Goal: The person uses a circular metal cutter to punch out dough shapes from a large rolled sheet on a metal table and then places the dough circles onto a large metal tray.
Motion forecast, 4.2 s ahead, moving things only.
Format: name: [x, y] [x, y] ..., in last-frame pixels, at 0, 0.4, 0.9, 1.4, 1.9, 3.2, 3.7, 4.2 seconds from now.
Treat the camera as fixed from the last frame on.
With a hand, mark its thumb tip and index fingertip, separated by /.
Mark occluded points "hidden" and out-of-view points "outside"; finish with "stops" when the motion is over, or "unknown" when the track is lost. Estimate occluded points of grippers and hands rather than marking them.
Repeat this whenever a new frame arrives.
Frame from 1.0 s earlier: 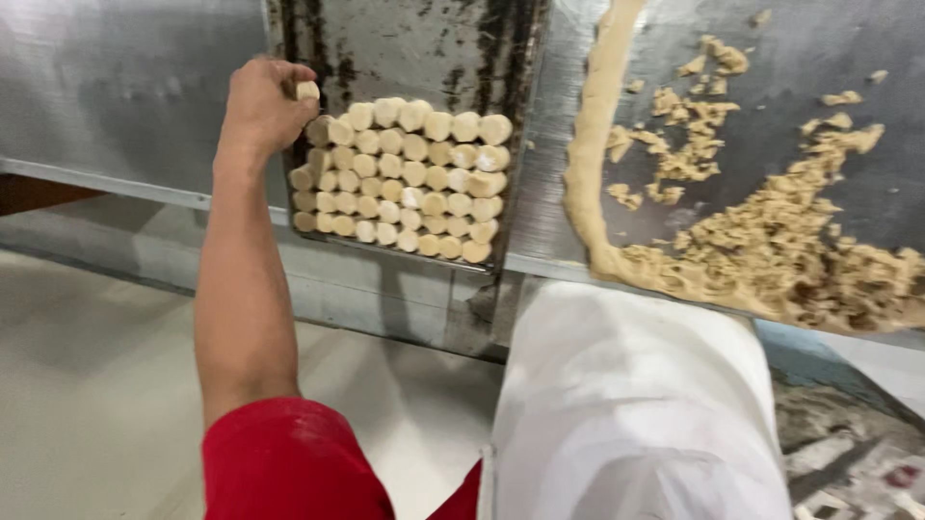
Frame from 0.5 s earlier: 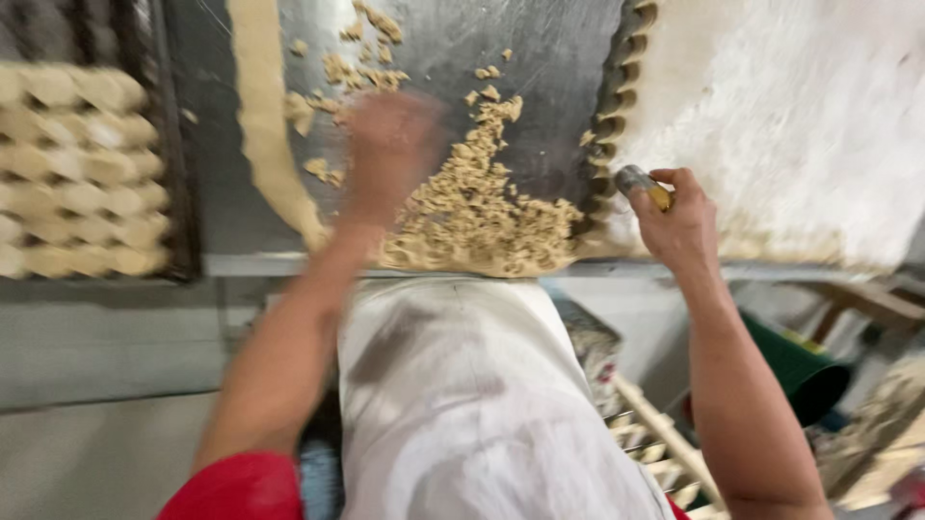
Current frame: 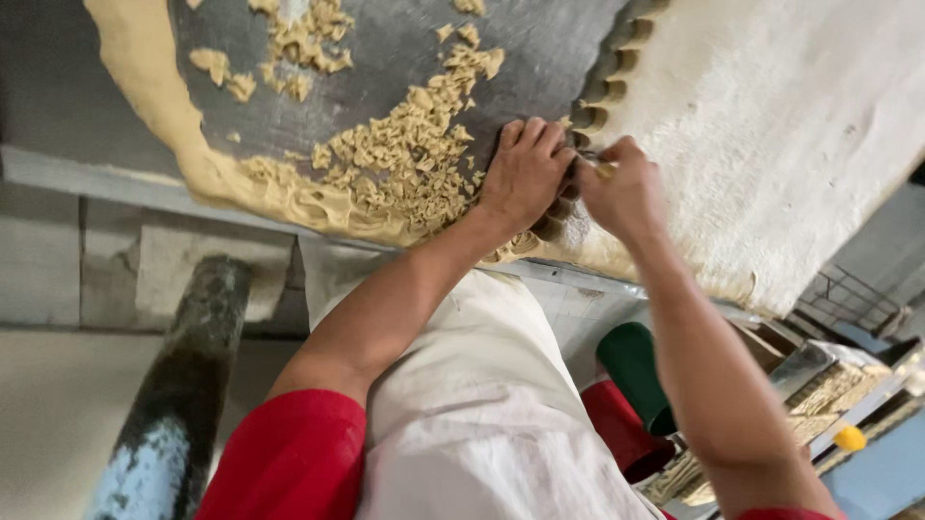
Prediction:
metal dough cutter with yellow handle: [596, 166] [600, 173] [606, 140] [640, 137] [617, 122] hidden hidden [646, 163]
left hand: [558, 167]/[565, 154] [557, 153]/[577, 145] [573, 143]/[579, 132] [583, 123]/[613, 110] [585, 123]/[588, 112] outside unknown
right hand: [594, 164]/[607, 162] [597, 170]/[611, 158] [602, 134]/[615, 134] [632, 143]/[649, 135] [614, 110]/[627, 113] [522, 221]/[534, 215] unknown

